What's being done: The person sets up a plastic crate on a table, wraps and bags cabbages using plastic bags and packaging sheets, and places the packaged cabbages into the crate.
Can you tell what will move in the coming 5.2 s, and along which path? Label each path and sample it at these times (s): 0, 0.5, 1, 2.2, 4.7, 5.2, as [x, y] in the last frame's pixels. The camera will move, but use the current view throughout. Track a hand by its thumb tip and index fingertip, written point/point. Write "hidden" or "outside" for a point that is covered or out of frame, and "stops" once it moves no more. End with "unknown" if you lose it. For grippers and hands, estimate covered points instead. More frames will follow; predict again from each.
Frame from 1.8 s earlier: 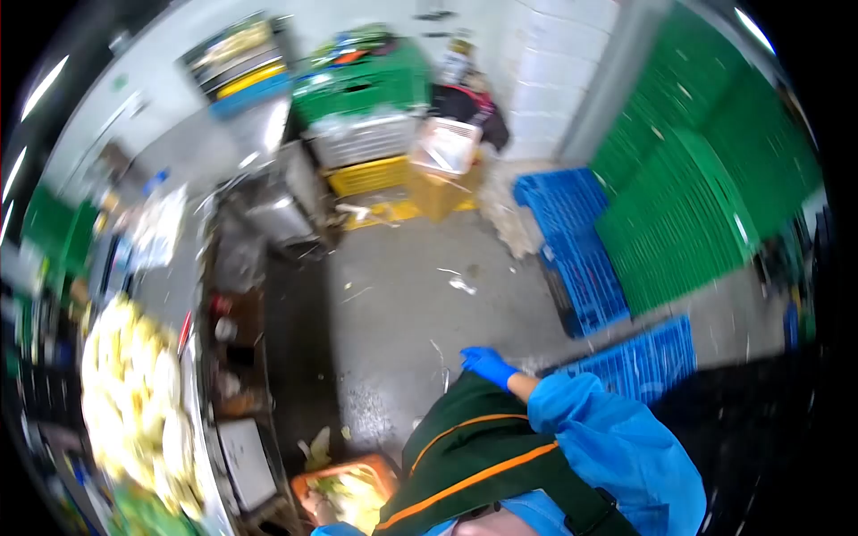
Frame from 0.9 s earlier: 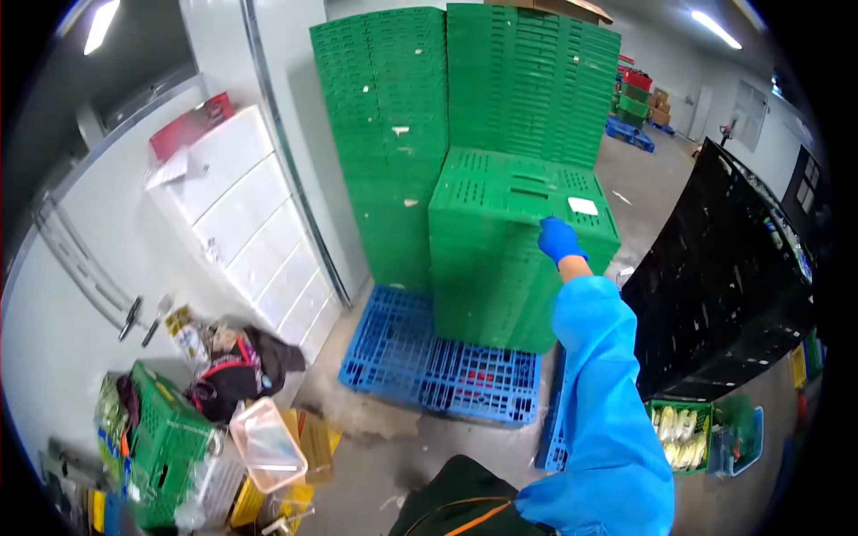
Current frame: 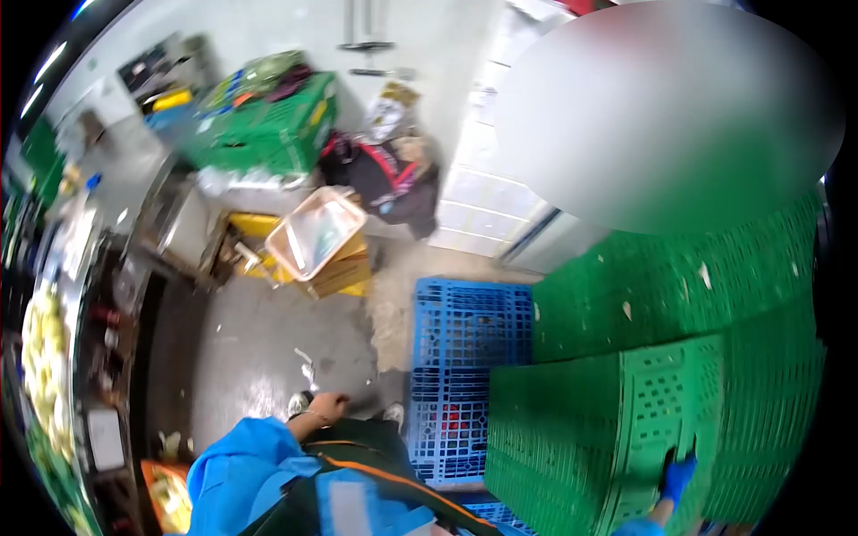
green folding plastic crate: [664, 429] [355, 352] [110, 277] [119, 164] [105, 175] [105, 175]
left hand: [346, 403]/[348, 399] [360, 448]/[375, 447] [113, 274]/[113, 269] [99, 200]/[105, 196] unknown
right hand: [677, 451]/[695, 446] [409, 413]/[424, 387] [110, 275]/[116, 237] [117, 164]/[119, 160] unknown

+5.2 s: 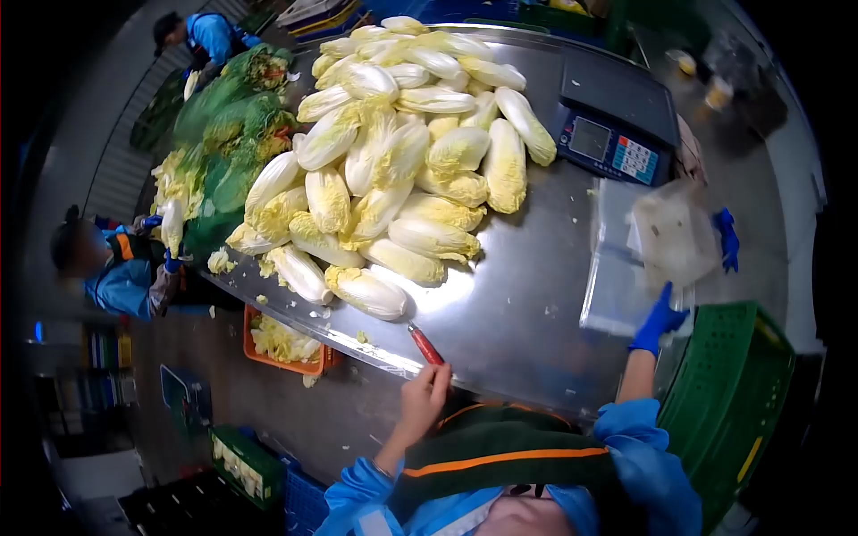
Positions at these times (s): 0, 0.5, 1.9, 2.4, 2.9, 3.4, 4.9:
translucent packaging sheet: [674, 236] [611, 306] [532, 318] [532, 318] [532, 318] [541, 329] [572, 383]
pale napa cabbage: [505, 166] [506, 142] [632, 107] [626, 101] [565, 263] [545, 318] [592, 380]
left hand: [447, 372]/[446, 370] [511, 192]/[521, 159] [521, 314]/[508, 278] [501, 260]/[492, 247] [505, 337]/[498, 304] [512, 316]/[504, 306] [565, 330]/[573, 323]
right hand: [669, 288]/[686, 304] [646, 344]/[658, 332] [635, 94]/[635, 96] [636, 101]/[646, 98] [562, 315]/[596, 285] [575, 309]/[580, 301] [573, 417]/[600, 384]

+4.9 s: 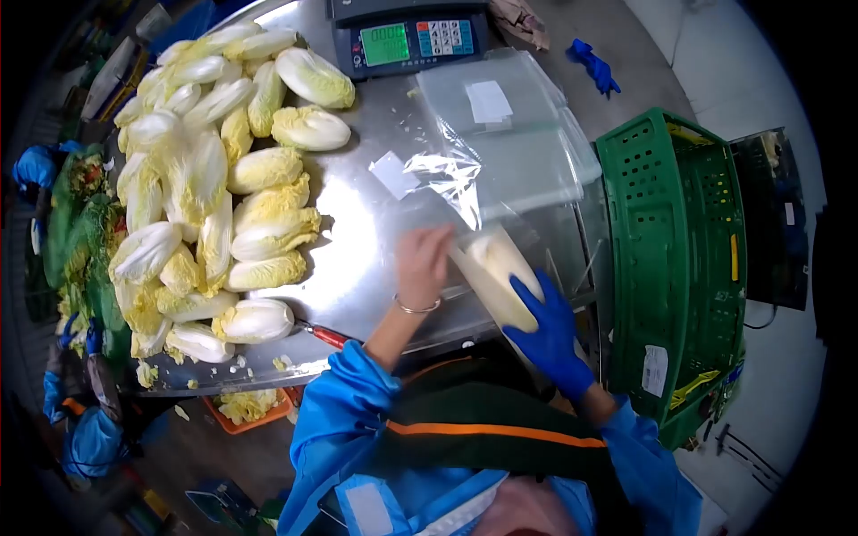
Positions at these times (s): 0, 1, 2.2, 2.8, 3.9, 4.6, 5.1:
translucent packaging sheet: [503, 284] [460, 249] [599, 92] [573, 92] stops
pale napa cabbage: [507, 281] [452, 255] [431, 167] [447, 213] [436, 221] stops
clear plastic bag with white label: [429, 194] [437, 250] [421, 176] [450, 232] [431, 258] [416, 262] [418, 254]
left hand: [448, 244]/[450, 232] [417, 296]/[413, 294] [441, 205]/[399, 138] [440, 298]/[450, 290] [404, 318]/[412, 327] [391, 316]/[399, 325] [381, 311]/[392, 319]
right hand: [513, 328]/[520, 279] [499, 320]/[494, 317] [650, 159]/[615, 119] [449, 200]/[462, 160] [448, 351]/[451, 347] [408, 344]/[406, 337] [431, 347]/[434, 344]

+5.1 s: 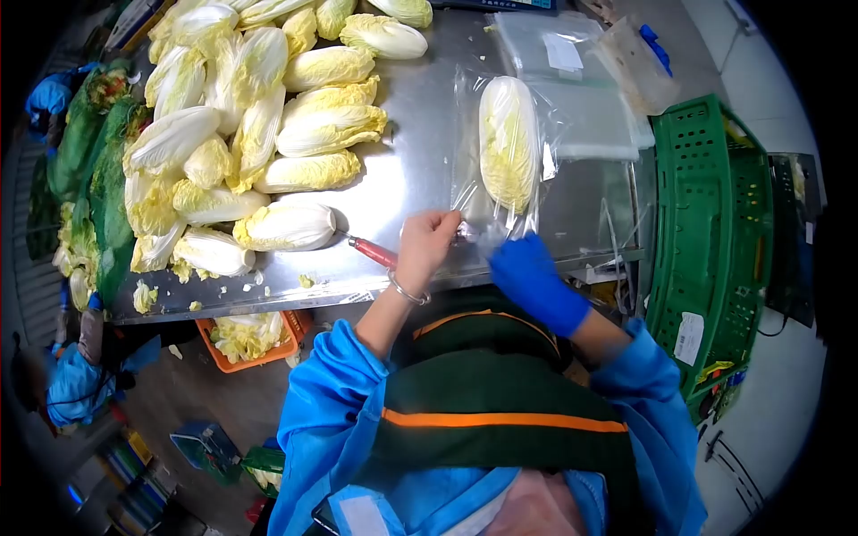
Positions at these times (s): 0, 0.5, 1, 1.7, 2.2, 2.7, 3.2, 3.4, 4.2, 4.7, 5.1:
translucent packaging sheet: [634, 67] [634, 67] [634, 67] [634, 67] [634, 67] [641, 68] [504, 139] stops
pale napa cabbage: [509, 143] [509, 143] [556, 165] [555, 249] [774, 218] [717, 165] [727, 163] stops
pale napa cabbage: [286, 226] [286, 226] [286, 226] [286, 226] [286, 226] [286, 226] [286, 226] [282, 228] [520, 77] outside outside
pale napa cabbage: [173, 139] [173, 139] [173, 139] [173, 139] [173, 139] [173, 139] [173, 139] [173, 139] [173, 139] [173, 139] [204, 87]
clear plastic bag with white label: [507, 158] [517, 160] [573, 159] [557, 241] [779, 217] [718, 164] [728, 162] stops
left hand: [457, 214]/[462, 228] [453, 226]/[479, 212] [518, 67]/[525, 78] [521, 245]/[536, 201] [664, 128]/[666, 90] [612, 36]/[604, 32] [404, 225]/[350, 221] [305, 221]/[269, 265] [362, 159]/[354, 117] [160, 155]/[169, 104] [196, 111]/[201, 83]
right hand: [497, 268]/[498, 266] [584, 258]/[574, 239] [661, 143]/[654, 150] [574, 276]/[579, 226] [776, 227]/[768, 205] [712, 166]/[719, 161] [704, 82]/[694, 62] [533, 103]/[515, 91] [505, 24]/[487, 27] outside [428, 73]/[414, 32]

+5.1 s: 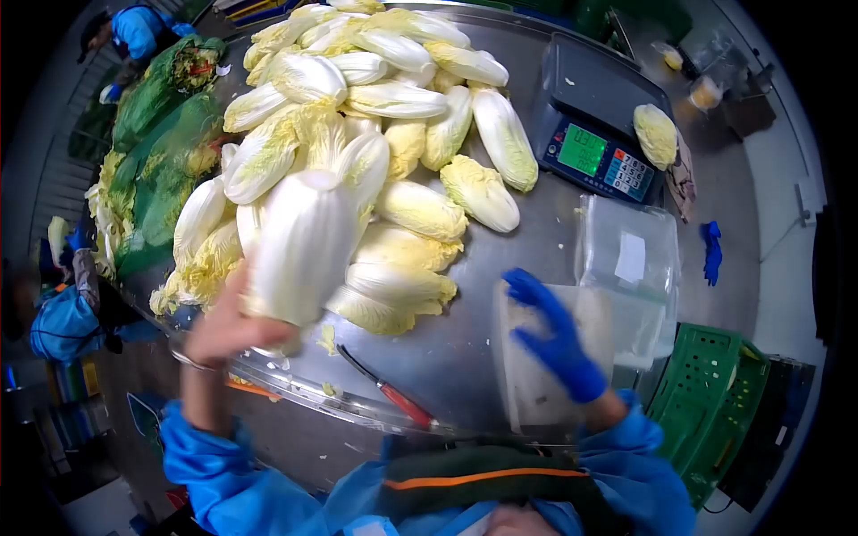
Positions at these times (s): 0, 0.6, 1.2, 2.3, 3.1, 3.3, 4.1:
pale napa cabbage: [654, 135] [654, 135] [654, 135] [560, 376] [564, 379] [568, 383] [567, 409]
pale napa cabbage: [300, 255] [595, 95] [629, 112] [510, 347] [505, 336] stops
left hand: [297, 326]/[297, 243] [518, 378]/[502, 333] [588, 144]/[552, 98] [501, 378]/[484, 341] [557, 401]/[556, 352] [558, 404]/[564, 361] [527, 443]/[533, 439]
right hand: [514, 337]/[521, 274] [577, 109]/[613, 86] [701, 166]/[704, 166] [562, 421]/[572, 381] [566, 397]/[581, 358] [571, 400]/[585, 362] [581, 403]/[582, 380]

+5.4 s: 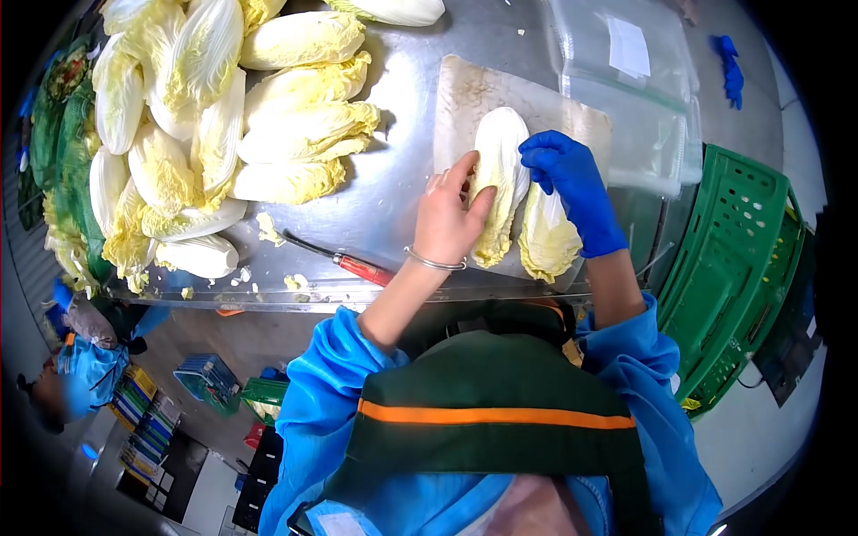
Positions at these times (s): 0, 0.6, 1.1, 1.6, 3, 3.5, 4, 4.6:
translucent packaging sheet: [520, 167] [520, 183] [535, 191] [560, 205] [629, 332] [649, 317] [639, 278] [585, 297]
pale napa cabbage: [550, 225] [559, 213] [566, 226] [582, 235] [636, 341] [654, 324] [647, 284] [613, 318]
pale napa cabbage: [496, 185] [481, 184] [530, 197] [557, 211] [621, 331] [643, 316] [634, 279] [585, 302]
clear plastic bag with white label: hidden hidden hidden hidden [640, 94] [642, 94] [630, 120] [529, 121]
left hand: [490, 194]/[472, 156] [426, 147]/[436, 145] [536, 205]/[498, 151] [575, 236]/[547, 164] [617, 171]/[634, 150] [623, 144]/[622, 125] [601, 172]/[604, 159] [528, 191]/[532, 178]
right hand: [528, 156]/[522, 155] [573, 182]/[589, 145] [545, 158]/[571, 132] [580, 166]/[591, 138] [669, 318]/[657, 301] [689, 296]/[679, 280] [692, 258]/[674, 242] [611, 263]/[603, 241]

